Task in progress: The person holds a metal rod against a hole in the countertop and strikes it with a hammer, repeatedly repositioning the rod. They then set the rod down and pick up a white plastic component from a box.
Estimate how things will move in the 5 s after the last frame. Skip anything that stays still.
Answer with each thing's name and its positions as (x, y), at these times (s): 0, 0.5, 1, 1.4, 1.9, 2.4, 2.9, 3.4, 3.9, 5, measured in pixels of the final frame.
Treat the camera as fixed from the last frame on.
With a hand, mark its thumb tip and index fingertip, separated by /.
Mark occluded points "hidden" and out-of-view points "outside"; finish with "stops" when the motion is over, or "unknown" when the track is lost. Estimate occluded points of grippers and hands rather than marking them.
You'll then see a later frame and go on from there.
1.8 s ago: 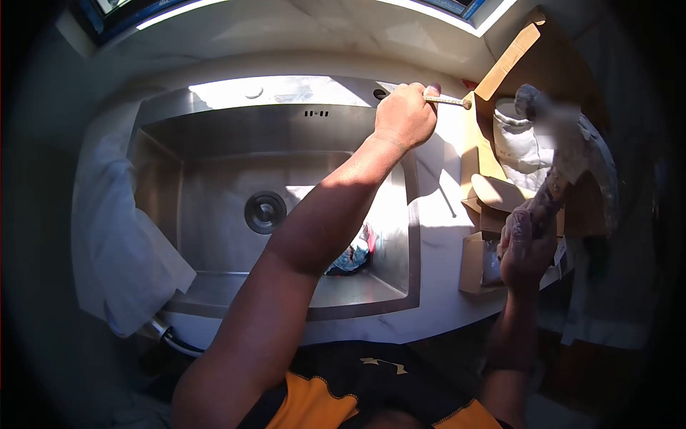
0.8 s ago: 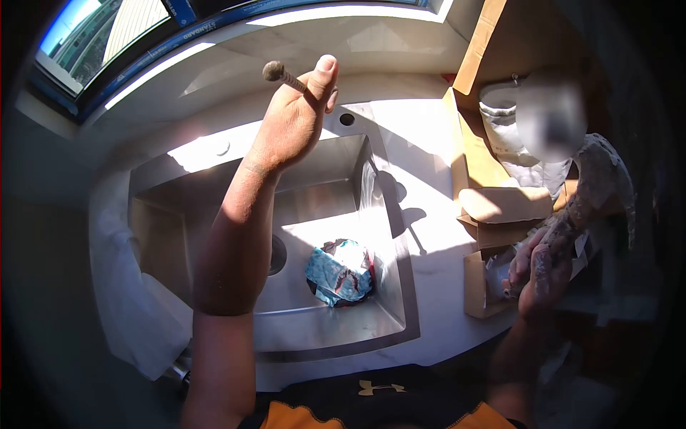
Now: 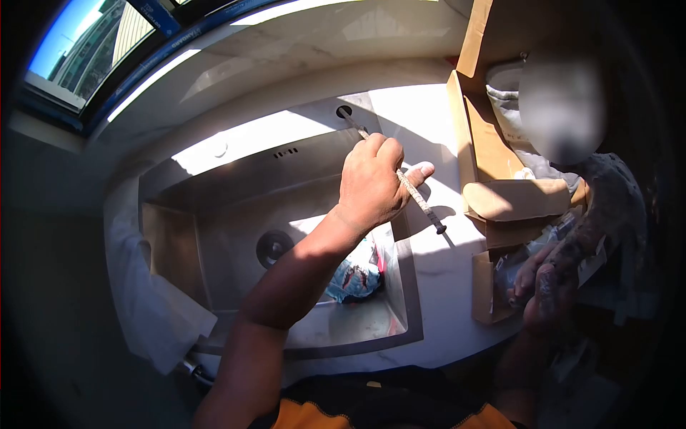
metal rod chisel: (399, 174) (406, 160) (404, 144) (400, 126) (409, 145) (400, 114) (398, 107) (406, 148) (390, 148) (385, 126)
claw hammer: (584, 236) (573, 233) (549, 255) (506, 237) (553, 286) (508, 260) (529, 189) (578, 279) (542, 280) (564, 278)
left hand: (429, 171)/(395, 167) (431, 149)/(398, 153) (431, 137)/(398, 140) (408, 112)/(389, 124) (422, 126)/(399, 137) (404, 102)/(395, 119) (397, 98)/(389, 114) (412, 127)/(399, 139) (394, 124)/(384, 136) (382, 108)/(380, 123)
right hand: (548, 267)/(536, 260) (530, 278)/(523, 259) (514, 284)/(509, 278) (461, 273)/(471, 261) (490, 305)/(497, 286) (478, 267)/(485, 259) (480, 248)/(486, 245) (513, 300)/(521, 282) (476, 311)/(489, 292) (489, 287)/(490, 282)

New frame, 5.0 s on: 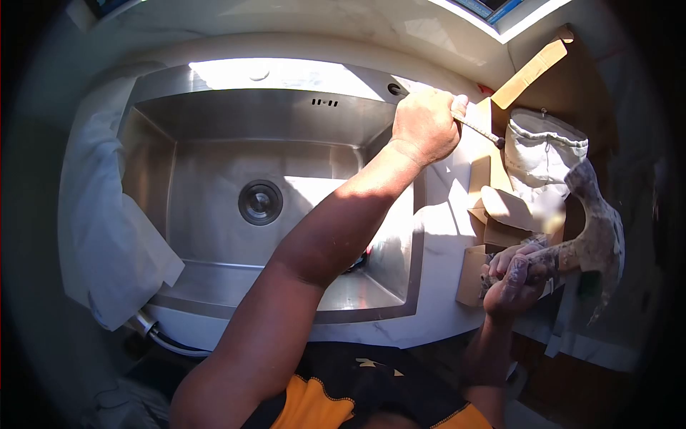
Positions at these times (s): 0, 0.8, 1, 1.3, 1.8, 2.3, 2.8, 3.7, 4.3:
metal rod chisel: (454, 116) (394, 13) (375, 23) (358, 59) (323, 62) (323, 56) (327, 61) (329, 81) (339, 66)
claw hammer: (568, 254) (585, 279) (575, 262) (572, 255) (554, 228) (545, 210) (544, 197) (499, 105) (490, 92)
left hand: (463, 102)/(448, 112) outside/(391, 6) (411, 19)/(399, 47) (391, 54)/(377, 74) (347, 60)/(347, 59) (345, 54)/(343, 53) (351, 57)/(363, 56) (351, 71)/(360, 71) (360, 62)/(370, 62)
right hand: (518, 256)/(514, 255) (548, 279)/(546, 273) (542, 269)/(538, 264) (534, 267)/(534, 260) (513, 251)/(509, 249) (511, 237)/(506, 238) (507, 229)/(502, 224) (480, 169)/(483, 145) (476, 153)/(485, 134)

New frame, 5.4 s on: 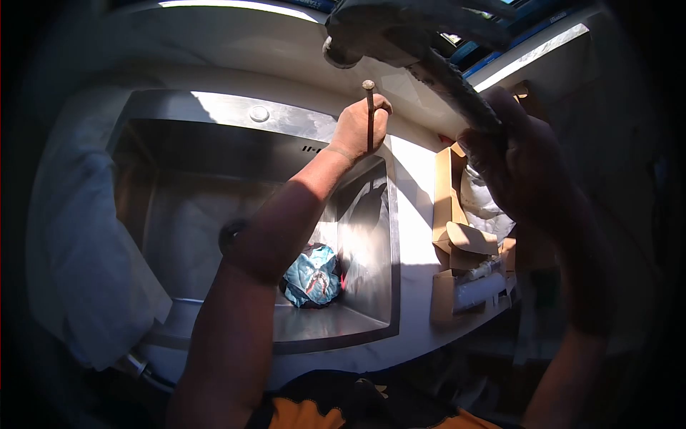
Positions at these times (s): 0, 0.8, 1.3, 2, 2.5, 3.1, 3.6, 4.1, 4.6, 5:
metal rod chisel: (371, 109) (371, 109) (370, 103) (391, 137) (399, 124) (402, 130) (385, 133) (379, 178) (395, 185) (424, 184)
claw hammer: (434, 70) (445, 79) (497, 96) (494, 180) (475, 165) (532, 137) (558, 220) (538, 239) (512, 246) (476, 275)
left hand: (381, 111)/(388, 112) (382, 112)/(390, 112) (381, 114)/(386, 112) (388, 145)/(393, 137) (392, 137)/(395, 131) (397, 142)/(397, 137) (408, 134)/(404, 131) (396, 171)/(393, 169) (410, 177)/(406, 174) (432, 177)/(423, 177)
right hand: (469, 139)/(474, 121) (477, 132)/(488, 125) (506, 157)/(507, 158) (488, 220)/(496, 199) (478, 211)/(487, 202) (521, 194)/(523, 188) (539, 238)/(529, 233) (523, 256)/(510, 255) (493, 263)/(485, 263) (432, 289)/(437, 290)

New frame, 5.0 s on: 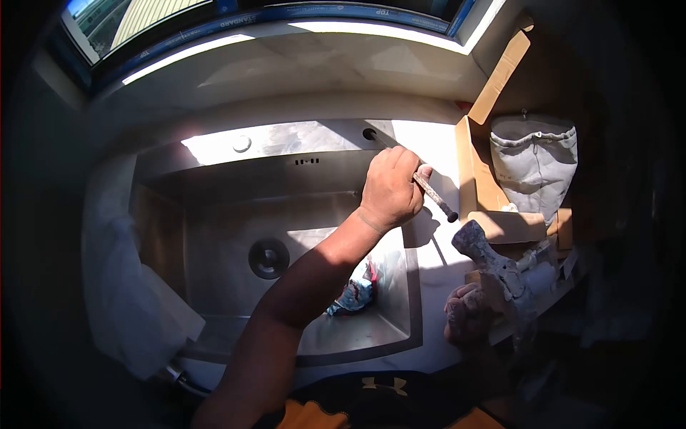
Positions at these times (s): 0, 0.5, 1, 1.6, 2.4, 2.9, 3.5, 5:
metal rod chisel: (418, 178) (418, 170) (447, 169) (450, 173) (442, 158) (448, 174) (443, 173) (457, 157)
claw hammer: (504, 281) (496, 252) (541, 289) (543, 281) (516, 242) (536, 260) (531, 268) (549, 250)
left hand: (427, 166)/(415, 169) (426, 160)/(414, 163) (445, 174)/(444, 163) (464, 169)/(446, 172) (455, 156)/(441, 160) (456, 171)/(440, 173) (449, 175)/(436, 173) (469, 161)/(452, 160)
right hand: (447, 301)/(455, 301) (462, 283)/(467, 278) (492, 306)/(497, 302) (500, 300)/(500, 294) (492, 269)/(487, 270) (504, 284)/(495, 282) (497, 280)/(490, 281) (516, 260)/(512, 258)

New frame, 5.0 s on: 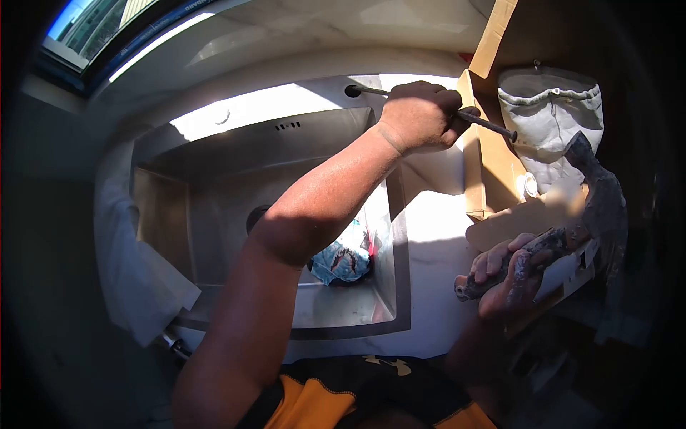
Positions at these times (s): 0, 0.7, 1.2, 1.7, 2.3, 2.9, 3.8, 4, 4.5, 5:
metal rod chisel: (450, 112) (422, 142) (417, 133) (415, 114) (383, 84) (225, 45) (246, 68) (251, 74) (243, 72) (243, 77)
claw hammer: (563, 239) (529, 309) (532, 285) (552, 294) (534, 185) (549, 200) (503, 181) (490, 166) (492, 175) (446, 102)
left hand: (465, 116)/(445, 114) (435, 141)/(408, 138) (423, 138)/(404, 132) (420, 120)/(405, 116) (403, 96)/(384, 100) (233, 22)/(252, 51) (238, 48)/(256, 71) (247, 53)/(270, 80) (233, 54)/(254, 76) (235, 58)/(257, 81)
right hand: (518, 247)/(514, 243) (469, 316)/(483, 287) (471, 289)/(478, 276) (478, 250)/(483, 251) (485, 225)/(492, 217) (504, 238)/(499, 229) (466, 227)/(470, 221) (449, 225)/(455, 215) (452, 235)/(460, 224) (426, 182)/(434, 150)

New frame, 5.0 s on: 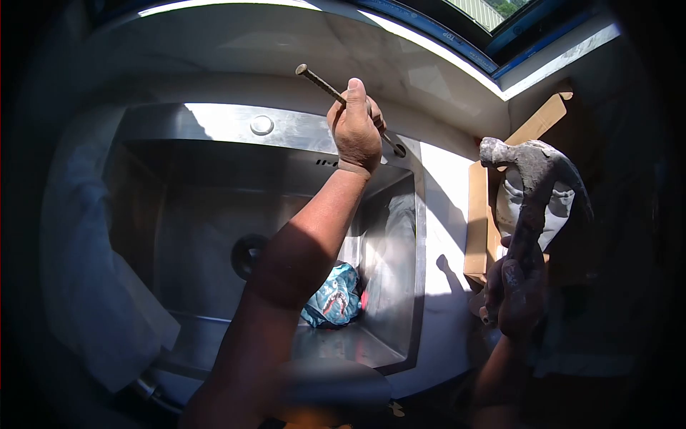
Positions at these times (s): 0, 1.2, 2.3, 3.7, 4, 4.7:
metal rod chisel: (345, 103) (382, 91) (376, 96) (396, 101) (400, 103) (412, 104)
claw hammer: (531, 214) outside (490, 1) (556, 56) (497, 59) hidden
left hand: (348, 78)/(360, 116) (399, 76)/(401, 108) (389, 78)/(391, 109) (417, 86)/(411, 117) (418, 89)/(412, 116) (430, 92)/(420, 119)
right hand: (512, 261)/(507, 238) (536, 51)/(522, 22) (517, 31)/(516, 16) (556, 99)/(547, 57) (532, 108)/(532, 80) (614, 101)/(574, 114)

